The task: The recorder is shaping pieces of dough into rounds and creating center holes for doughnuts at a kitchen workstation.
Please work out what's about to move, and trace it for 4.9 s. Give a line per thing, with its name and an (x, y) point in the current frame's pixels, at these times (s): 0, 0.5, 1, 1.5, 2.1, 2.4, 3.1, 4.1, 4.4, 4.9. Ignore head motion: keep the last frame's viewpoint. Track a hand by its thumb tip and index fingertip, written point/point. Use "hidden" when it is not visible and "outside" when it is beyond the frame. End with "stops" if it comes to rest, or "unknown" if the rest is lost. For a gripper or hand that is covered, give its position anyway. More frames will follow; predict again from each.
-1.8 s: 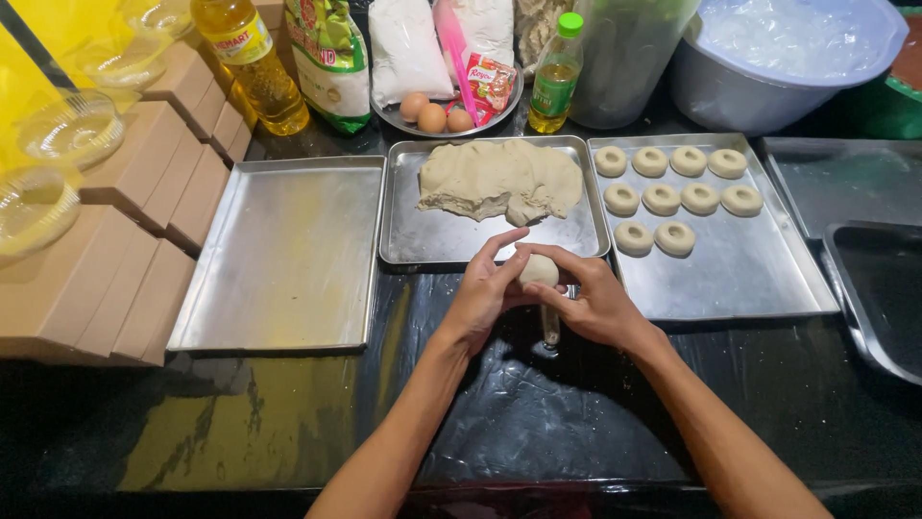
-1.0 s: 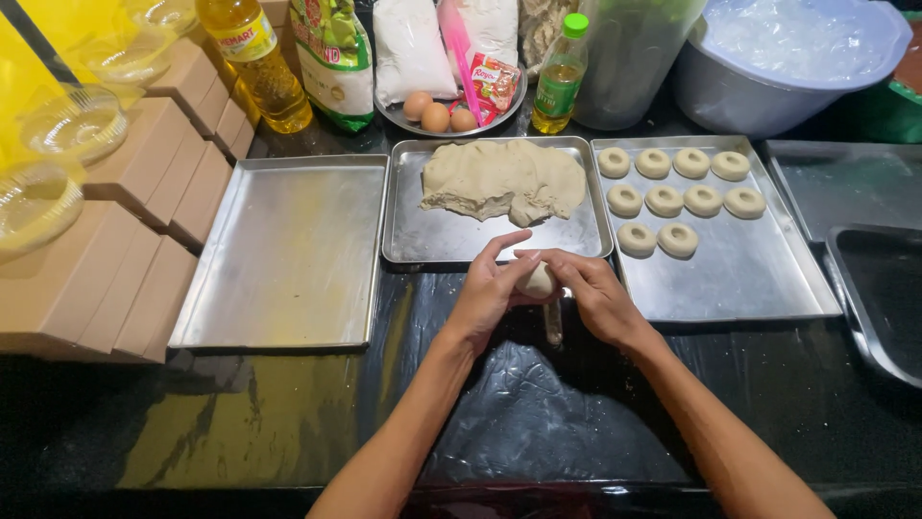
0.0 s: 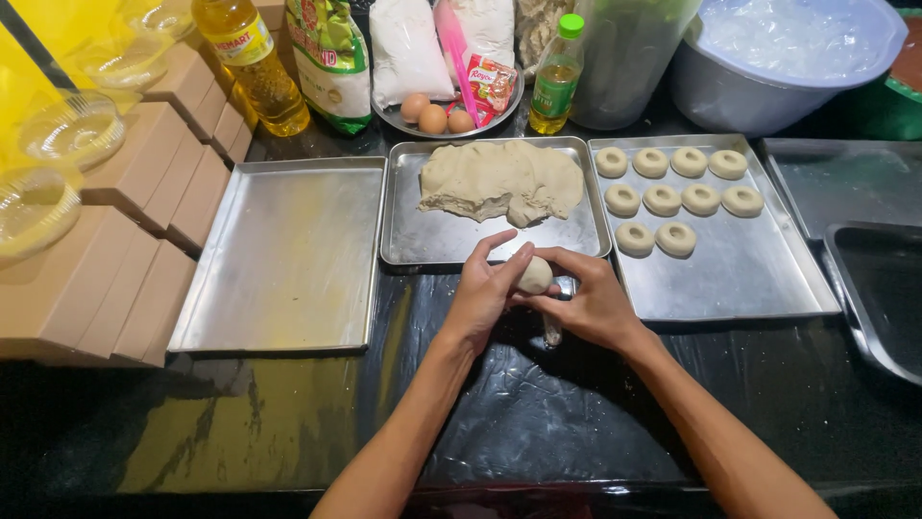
left hand: (527, 250)/(517, 234) (531, 259)/(519, 235) (553, 286)/(526, 231) (529, 254)/(529, 233) (525, 253)/(525, 232) (527, 251)/(525, 236) (552, 284)/(528, 228) stops

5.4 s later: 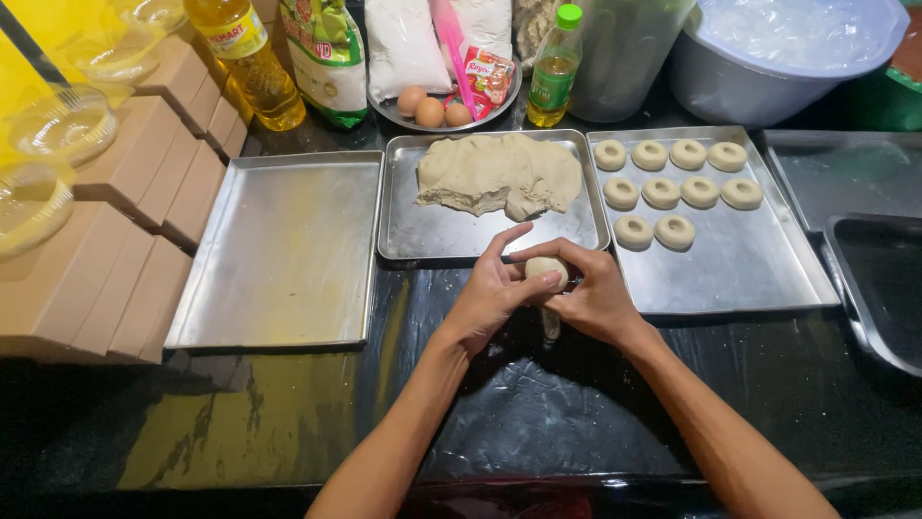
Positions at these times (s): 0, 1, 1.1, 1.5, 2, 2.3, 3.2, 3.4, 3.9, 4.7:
left hand: (551, 278)/(531, 226) (555, 286)/(533, 223) (555, 287)/(532, 222) (548, 280)/(527, 220) (550, 282)/(529, 222) (549, 279)/(527, 220) (548, 278)/(526, 220) (529, 250)/(527, 222) (535, 255)/(530, 227) (547, 275)/(530, 226)

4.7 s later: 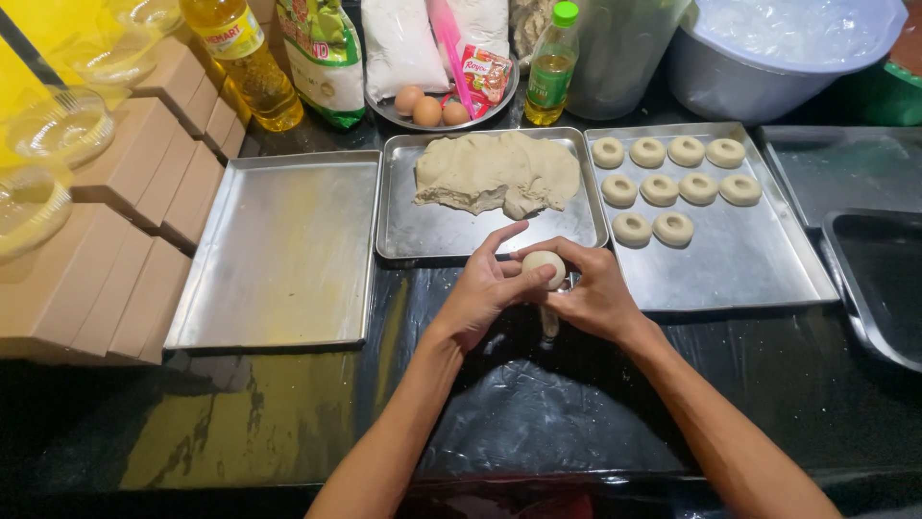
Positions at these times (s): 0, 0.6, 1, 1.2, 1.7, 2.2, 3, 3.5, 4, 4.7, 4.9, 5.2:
small dough ball: (543, 267) (546, 270) (531, 256) (528, 261) (510, 290) (516, 285) stops
left hand: (545, 273)/(527, 224) (549, 283)/(529, 223) (516, 238)/(514, 217) (503, 230)/(514, 221) (486, 228)/(483, 231) (520, 280)/(499, 265) (518, 312)/(507, 274) (517, 310)/(502, 277) (518, 306)/(501, 275) (525, 306)/(515, 268) (522, 304)/(511, 273) (522, 306)/(505, 274)
right hand: (525, 289)/(523, 255) (526, 288)/(521, 259) (534, 267)/(527, 232) (534, 262)/(528, 236) (512, 291)/(507, 270) (525, 284)/(523, 268) (526, 303)/(520, 267) (528, 303)/(522, 266) (534, 297)/(526, 266) stops

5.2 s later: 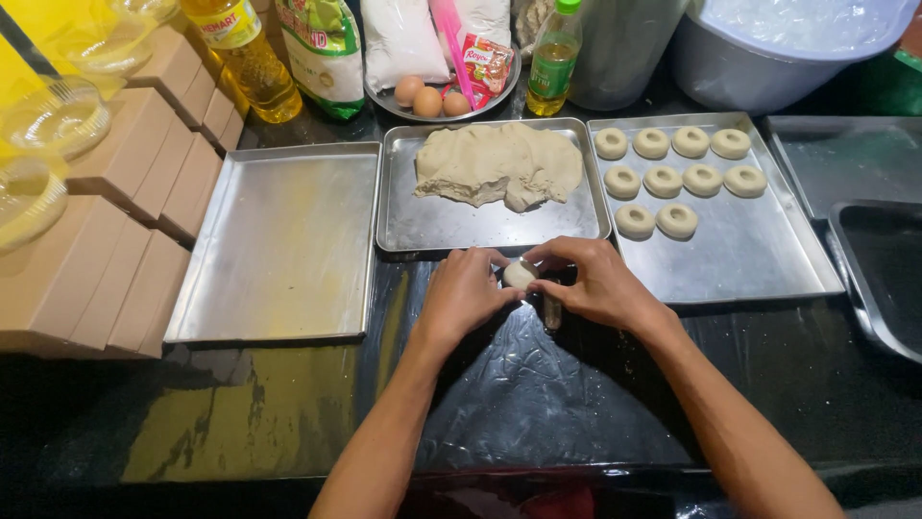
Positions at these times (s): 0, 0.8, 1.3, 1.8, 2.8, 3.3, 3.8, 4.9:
small shiny cylindrical hole punch: (552, 307) (552, 307) (566, 300) (561, 308) (559, 303) (547, 249) (528, 264) (528, 266)
left hand: (522, 298)/(506, 266) (519, 299)/(498, 273) (519, 301)/(504, 266) (525, 298)/(519, 256) (527, 299)/(508, 267) (522, 298)/(506, 268) (516, 295)/(508, 267) (523, 255)/(525, 255)
right hand: (534, 286)/(525, 259) (553, 278)/(582, 277) (555, 292)/(557, 270) (553, 293)/(541, 261) (550, 286)/(540, 255) (546, 250)/(545, 223) (534, 266)/(528, 235) (535, 275)/(528, 248)

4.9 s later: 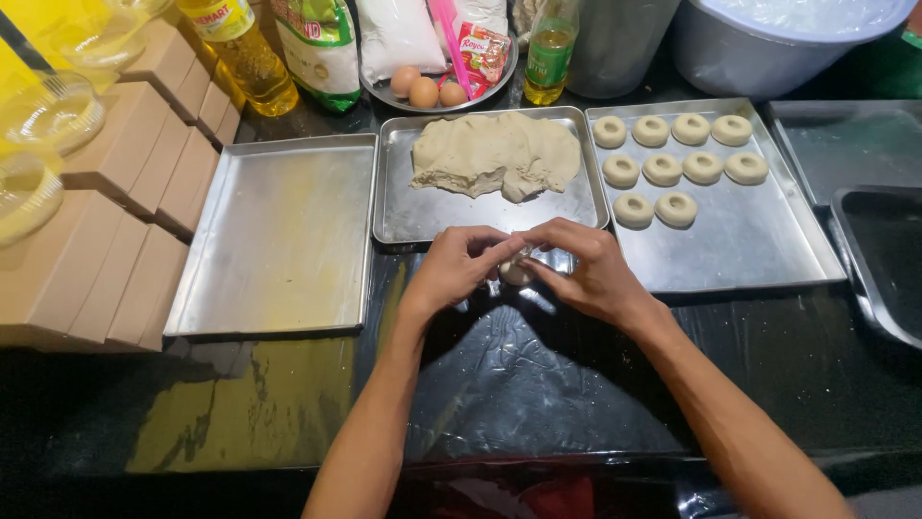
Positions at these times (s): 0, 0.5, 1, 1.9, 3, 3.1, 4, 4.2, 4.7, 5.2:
left hand: (518, 246)/(520, 247) (519, 246)/(516, 245) (519, 242)/(514, 247) (520, 246)/(512, 254) (517, 294)/(514, 248) stops

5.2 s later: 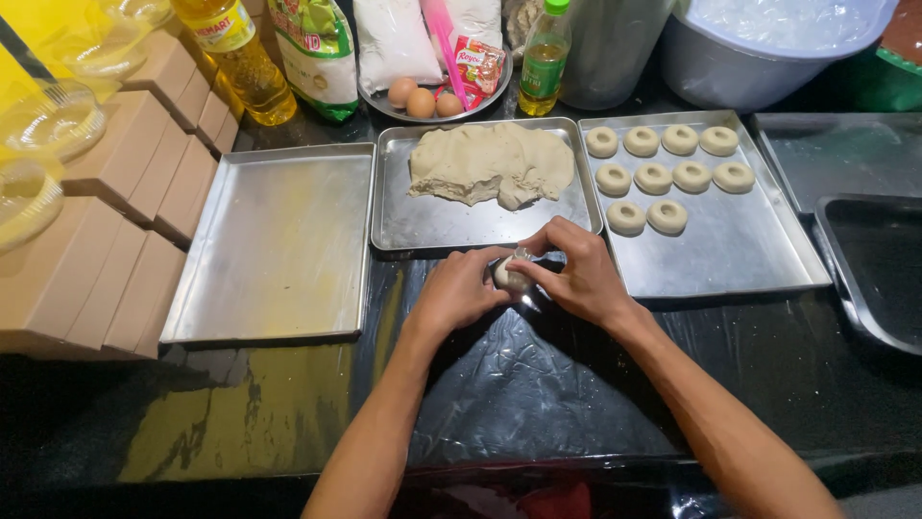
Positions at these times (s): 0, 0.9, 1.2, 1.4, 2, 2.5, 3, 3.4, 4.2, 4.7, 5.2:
right hand: (515, 267)/(530, 248) (514, 266)/(532, 250) (522, 269)/(517, 248) (524, 275)/(505, 252) (516, 267)/(528, 249) (517, 269)/(521, 245) (525, 274)/(506, 251) (515, 268)/(527, 248) (511, 269)/(529, 254) (516, 280)/(501, 251) (511, 274)/(525, 256)

